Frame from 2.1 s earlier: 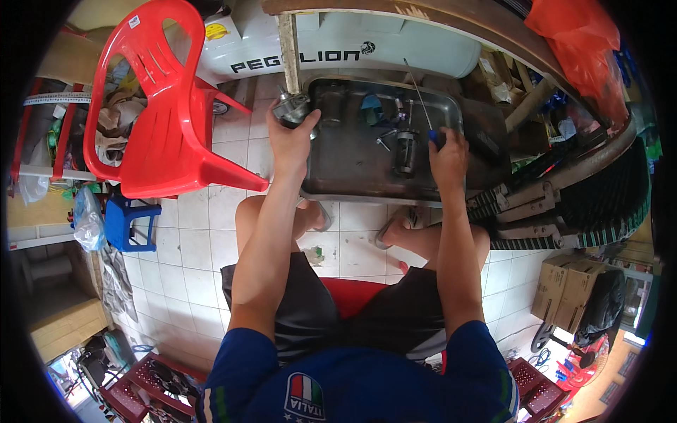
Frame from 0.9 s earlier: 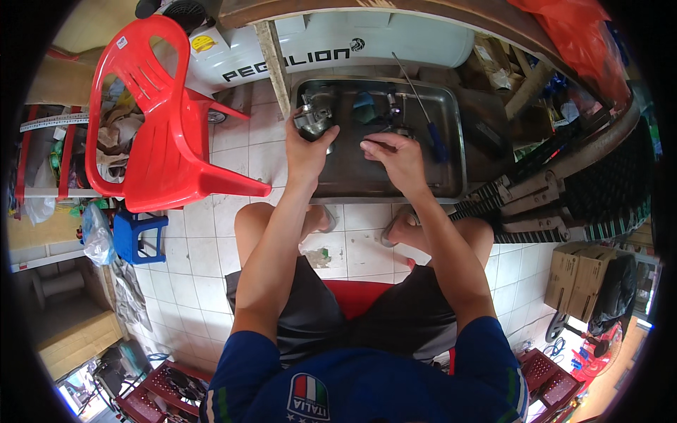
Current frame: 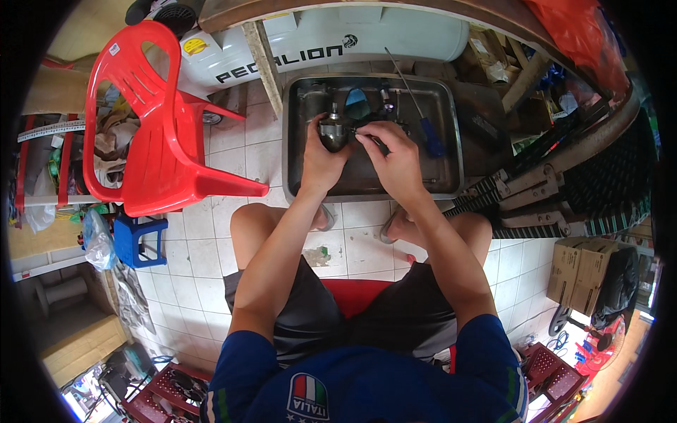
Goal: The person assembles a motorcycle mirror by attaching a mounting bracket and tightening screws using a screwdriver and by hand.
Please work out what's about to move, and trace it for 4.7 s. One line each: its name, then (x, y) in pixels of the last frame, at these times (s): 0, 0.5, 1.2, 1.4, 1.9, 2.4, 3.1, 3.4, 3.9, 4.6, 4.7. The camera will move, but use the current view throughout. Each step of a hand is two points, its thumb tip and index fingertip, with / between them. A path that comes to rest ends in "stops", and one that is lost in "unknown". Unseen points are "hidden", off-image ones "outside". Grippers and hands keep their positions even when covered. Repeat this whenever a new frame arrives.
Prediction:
metal cylindrical motor housing: (333, 131) (341, 133) (343, 135) (344, 136) (344, 136) (343, 136) (343, 135) (343, 136) (309, 119) (282, 115) (277, 114)
long blue-handled screwdriver: (420, 113) (420, 113) (420, 113) (420, 113) (420, 113) (420, 113) (420, 113) (420, 113) (422, 110) (444, 76) (439, 95)
left hand: (354, 144)/(324, 117) (357, 147)/(330, 115) (359, 149)/(332, 115) (359, 150)/(333, 116) (358, 150)/(333, 116) (355, 150)/(332, 115) (357, 151)/(333, 116) (357, 150)/(332, 116) (333, 128)/(301, 106) (307, 117)/(273, 104) (302, 116)/(266, 103)
right hand: (362, 139)/(364, 129) (364, 141)/(365, 132) (364, 143)/(367, 135) (364, 143)/(367, 135) (364, 143)/(368, 135) (365, 143)/(367, 134) (364, 143)/(367, 135) (362, 143)/(368, 132) (433, 133)/(446, 127) (468, 110)/(465, 103) (465, 116)/(461, 107)

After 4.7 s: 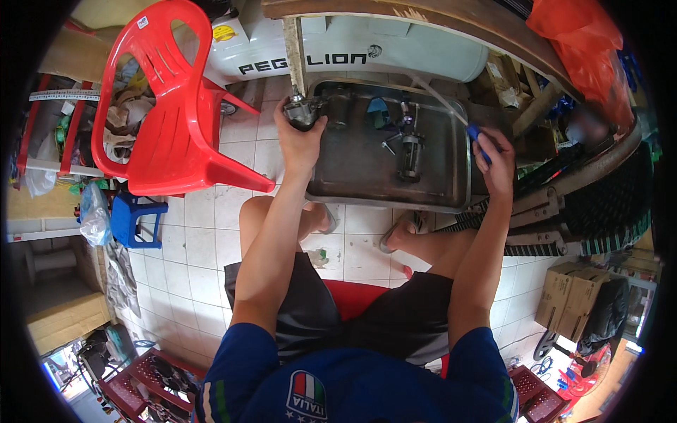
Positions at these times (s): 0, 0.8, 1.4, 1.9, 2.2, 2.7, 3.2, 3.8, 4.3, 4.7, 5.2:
metal cylindrical motor housing: (300, 112) (303, 110) (302, 111) (293, 108) (289, 109) stops
long blue-handled screwdriver: (457, 114) (404, 129) (404, 129) (394, 127) (392, 125) (386, 127) (387, 123) stops
left hand: (325, 117)/(291, 99) (323, 117)/(289, 95) (321, 117)/(286, 95) (309, 113)/(278, 93) (305, 115)/(274, 93) stops
right hand: (479, 137)/(476, 128) (449, 147)/(448, 138) (447, 149)/(446, 139) (441, 147)/(443, 131) (448, 150)/(450, 127) (450, 138)/(439, 121) (458, 125)/(441, 119) (459, 121)/(444, 117) (467, 121)/(454, 113) (462, 129)/(455, 105) (453, 130)/(454, 106)

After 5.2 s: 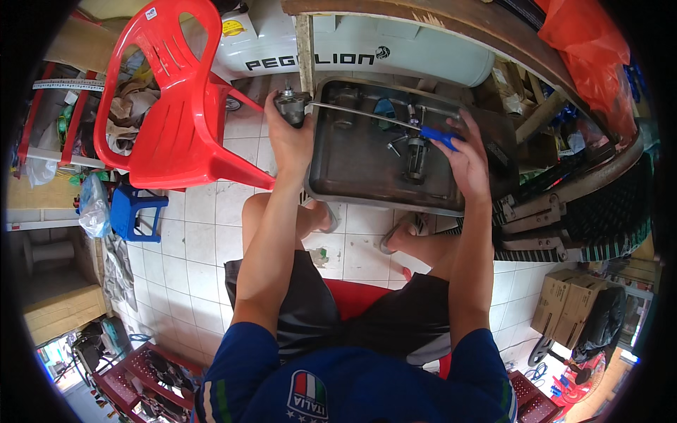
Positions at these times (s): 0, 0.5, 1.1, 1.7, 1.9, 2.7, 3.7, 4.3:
metal cylindrical motor housing: (292, 107) (298, 107) (300, 108) (301, 109) (296, 108) (303, 109) (327, 117) (314, 105)
long blue-handled screwdriver: (391, 121) (397, 123) (399, 120) (397, 127) (395, 123) (404, 121) (456, 103) (448, 110)
left hand: (309, 113)/(277, 92) (313, 113)/(281, 91) (315, 115)/(286, 93) (315, 115)/(284, 92) (310, 115)/(282, 93) (312, 117)/(288, 93) (300, 96)/(334, 93) (323, 106)/(315, 91)
right hand: (459, 134)/(460, 110) (463, 126)/(457, 119) (469, 126)/(460, 117) (467, 124)/(455, 119) (462, 129)/(460, 115) (463, 130)/(462, 114) (494, 134)/(491, 127) (486, 140)/(484, 138)

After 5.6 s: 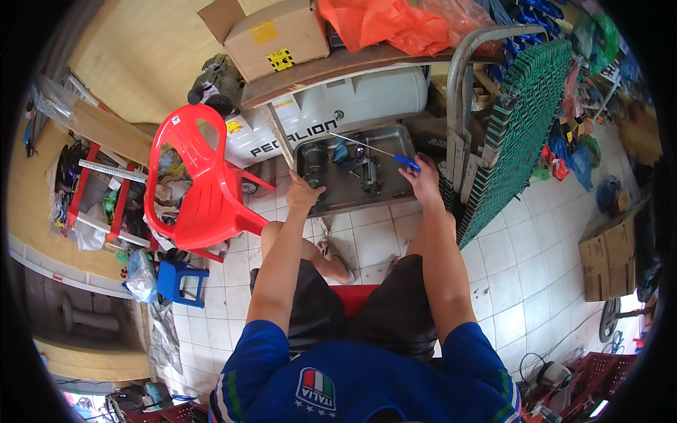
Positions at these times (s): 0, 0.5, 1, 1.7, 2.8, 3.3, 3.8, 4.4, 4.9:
metal cylindrical motor housing: (311, 180) (312, 183) (313, 195) (313, 195) (313, 195) (313, 195) (313, 195) hidden hidden
long blue-handled screwdriver: (379, 151) (375, 153) (370, 132) (373, 110) (378, 143) (359, 150) (335, 113) stops
motorcycle mirror with purple bracket: (348, 152) (348, 152) (348, 152) (345, 152) (318, 124) (317, 130) (314, 129) (332, 140) (334, 139)
left hand: (322, 190)/(287, 169) (325, 189)/(295, 171) (336, 152)/(313, 139) (353, 159)/(329, 153) (311, 124)/(326, 130) (307, 125)/(327, 127) (310, 128)/(325, 123) (343, 156)/(310, 127) (342, 154)/(315, 122)
right hand: (416, 155)/(415, 154) (418, 155)/(418, 153) (415, 142)/(417, 142) (416, 136)/(418, 138) (415, 152)/(417, 155) (401, 175)/(413, 171) (389, 159)/(404, 151) (359, 120)/(348, 130) (362, 127)/(351, 134)

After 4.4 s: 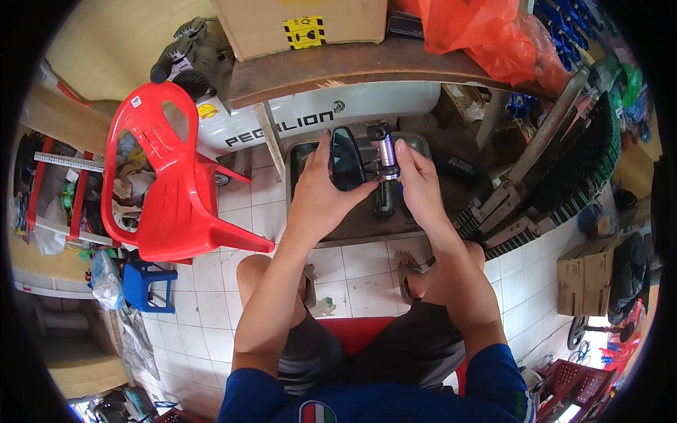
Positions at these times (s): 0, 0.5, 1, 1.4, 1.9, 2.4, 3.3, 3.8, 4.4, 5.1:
motorcycle mirror with purple bracket: (357, 161) (363, 163) (373, 170) (386, 177) (401, 174) (359, 167) (364, 179) (364, 176) (366, 173) (374, 183)
left hand: (369, 186)/(323, 134) (370, 184)/(335, 132) (376, 180)/(341, 132) (385, 186)/(359, 142) (392, 182)/(371, 136) (365, 170)/(331, 142) (370, 193)/(331, 126) (372, 197)/(338, 127) (376, 200)/(344, 129) (337, 202)/(357, 122)
right hand: (401, 142)/(377, 148) (409, 157)/(384, 158) (431, 175)/(391, 152) (403, 198)/(410, 151) (441, 190)/(400, 154) (412, 205)/(401, 127) (370, 222)/(402, 156) (378, 219)/(399, 155) (398, 197)/(391, 150) (387, 230)/(417, 164)

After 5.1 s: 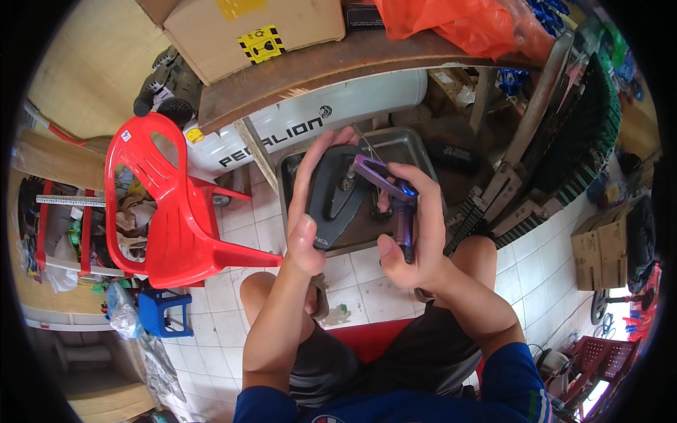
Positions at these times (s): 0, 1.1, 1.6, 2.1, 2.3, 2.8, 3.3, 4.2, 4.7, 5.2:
motorcycle mirror with purple bracket: (351, 192) (347, 195) (348, 176) (359, 162) (351, 161) (358, 166) (328, 169) (345, 178) (340, 179) (358, 170)
left hand: (308, 221)/(329, 129) (364, 233)/(329, 161) (352, 174)/(329, 162) (329, 158)/(338, 159) (313, 153)/(328, 159) (341, 167)/(320, 141) (301, 150)/(316, 147) (305, 148)/(320, 152) (295, 155)/(323, 144) (328, 152)/(330, 143)
right hand: (376, 239)/(397, 164) (381, 226)/(387, 170) (372, 194)/(369, 161) (437, 129)/(363, 163) (427, 137)/(386, 135) (398, 155)/(385, 158) (380, 162)/(367, 173) (381, 166)/(369, 167) (364, 189)/(364, 173) (406, 150)/(387, 158)

